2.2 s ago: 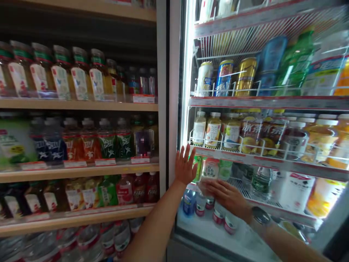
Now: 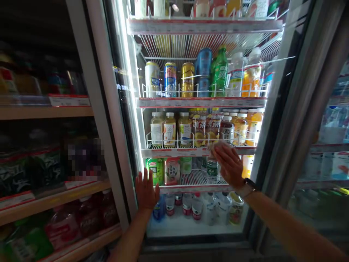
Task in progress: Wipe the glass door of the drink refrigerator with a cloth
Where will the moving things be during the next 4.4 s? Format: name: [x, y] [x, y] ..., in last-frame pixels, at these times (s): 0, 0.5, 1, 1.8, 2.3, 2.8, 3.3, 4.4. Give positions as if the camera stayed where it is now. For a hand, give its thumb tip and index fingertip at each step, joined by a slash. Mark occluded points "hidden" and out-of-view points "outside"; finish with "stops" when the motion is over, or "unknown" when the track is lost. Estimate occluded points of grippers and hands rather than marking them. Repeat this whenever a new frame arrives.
small pale cleaning cloth: [216, 150] [195, 201] [164, 185] [163, 184] [177, 186] [195, 190] [207, 190] [224, 171]
left hand: [156, 182]/[150, 172] [156, 182]/[150, 172] [156, 185]/[150, 173] [155, 186]/[151, 175] [155, 185]/[151, 174] [176, 189]/[171, 176] [192, 189]/[190, 176] [189, 190]/[190, 177]
right hand: [222, 160]/[214, 152] [200, 204]/[190, 205] [171, 190]/[159, 186] [168, 190]/[157, 186] [184, 192]/[172, 192] [198, 196]/[189, 195] [210, 195]/[203, 191] [229, 178]/[223, 173]

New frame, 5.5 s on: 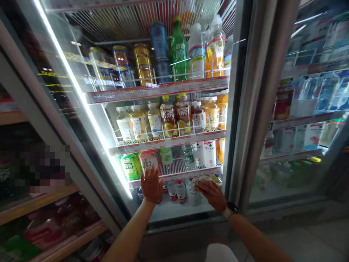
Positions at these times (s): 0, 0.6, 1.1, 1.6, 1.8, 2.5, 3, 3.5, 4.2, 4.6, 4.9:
small pale cleaning cloth: [201, 183] [228, 155] [201, 162] [173, 187] [170, 186] [141, 186] [144, 191] [180, 173] [161, 185] [226, 172] [183, 175]
left hand: [161, 178]/[158, 170] [161, 178]/[158, 170] [161, 179]/[158, 170] [161, 182]/[159, 170] [153, 189]/[152, 176] [127, 176]/[114, 166] [126, 176]/[114, 165] [124, 176]/[113, 165] [144, 185]/[131, 177] stops
right hand: [207, 191]/[196, 188] [224, 165]/[225, 155] [198, 173]/[197, 163] [175, 195]/[165, 191] [177, 193]/[164, 190] [147, 193]/[133, 191] [148, 201]/[136, 197] [179, 187]/[173, 178] [167, 196]/[154, 189] [215, 179]/[229, 170] [173, 189]/[175, 177]

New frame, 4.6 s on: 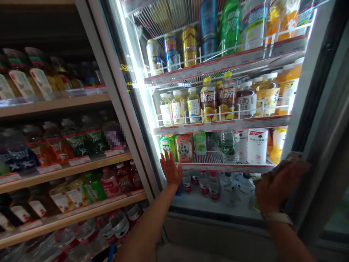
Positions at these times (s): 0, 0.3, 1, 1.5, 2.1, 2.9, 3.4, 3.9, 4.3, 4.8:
small pale cleaning cloth: [286, 166] [222, 160] [254, 165] [221, 161] [216, 161] [196, 162] [223, 161] [205, 162] [191, 163] [243, 162]
right hand: [265, 173]/[291, 164] [209, 172]/[213, 159] [243, 177]/[249, 164] [207, 171]/[213, 160] [215, 178]/[207, 165] [189, 175]/[188, 163] [219, 176]/[220, 166] unknown

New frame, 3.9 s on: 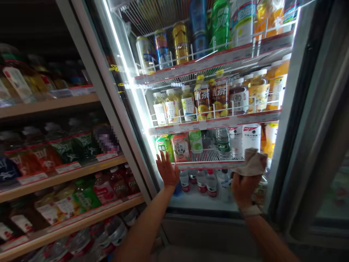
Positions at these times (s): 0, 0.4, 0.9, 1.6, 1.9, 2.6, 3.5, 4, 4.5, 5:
small pale cleaning cloth: [202, 161] [188, 163] [239, 158] [196, 161] [182, 167] [268, 163] [187, 161] [191, 161] [203, 160] [158, 172]
left hand: [176, 164]/[167, 153] [176, 164]/[165, 154] [176, 164]/[165, 152] [177, 164]/[166, 153] [175, 164]/[166, 153] [176, 164]/[166, 152] [176, 168]/[168, 156] [196, 169]/[188, 157] [212, 171]/[217, 159] [166, 171]/[162, 161]

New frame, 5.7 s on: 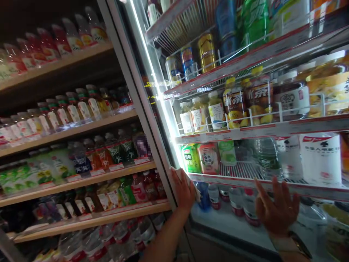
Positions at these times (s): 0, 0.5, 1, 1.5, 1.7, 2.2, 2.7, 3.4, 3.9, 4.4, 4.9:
small pale cleaning cloth: [183, 182] [187, 180] [197, 181] [199, 184] [201, 183] [201, 186] [202, 189] [190, 171] [233, 184] [194, 169] [241, 177]
left hand: [189, 181]/[182, 170] [192, 178]/[175, 171] [210, 185]/[194, 174] [211, 190]/[200, 177] [211, 190]/[201, 178] [211, 192]/[201, 179] [209, 197]/[205, 185] [197, 171]/[186, 160] [242, 196]/[247, 182] [200, 169]/[190, 157] [249, 187]/[253, 174]
right hand: [257, 194]/[258, 183] [259, 195]/[257, 182] [258, 194]/[256, 180] [253, 193]/[256, 181] [253, 194]/[257, 180] [254, 195]/[258, 181] [254, 194]/[258, 181] [254, 198]/[253, 187] [256, 196]/[260, 183] [255, 197]/[259, 184] [284, 193]/[295, 176]

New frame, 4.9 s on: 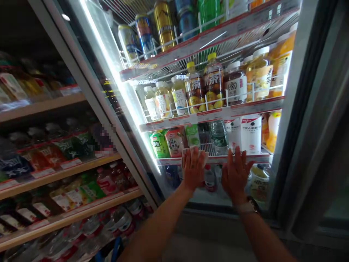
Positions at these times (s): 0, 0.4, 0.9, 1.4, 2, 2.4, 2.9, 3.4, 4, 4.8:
small pale cleaning cloth: [195, 158] [178, 161] [163, 153] [202, 164] [147, 177] [179, 163] [175, 163] [164, 184] [208, 165] [208, 155]
left hand: [202, 165]/[203, 154] [183, 169]/[183, 157] [171, 157]/[163, 147] [204, 171]/[212, 162] [152, 173]/[139, 168] [188, 169]/[179, 159] [181, 171]/[181, 160] [165, 180]/[151, 176] [215, 172]/[219, 159] [170, 159]/[162, 143]
right hand: [223, 165]/[228, 151] [218, 163]/[222, 150] [219, 164]/[221, 152] [219, 164]/[220, 153] [219, 164]/[220, 153] [220, 165]/[218, 154] [223, 168]/[218, 155] [222, 167]/[218, 155] [223, 166]/[219, 154] [209, 164]/[214, 149]

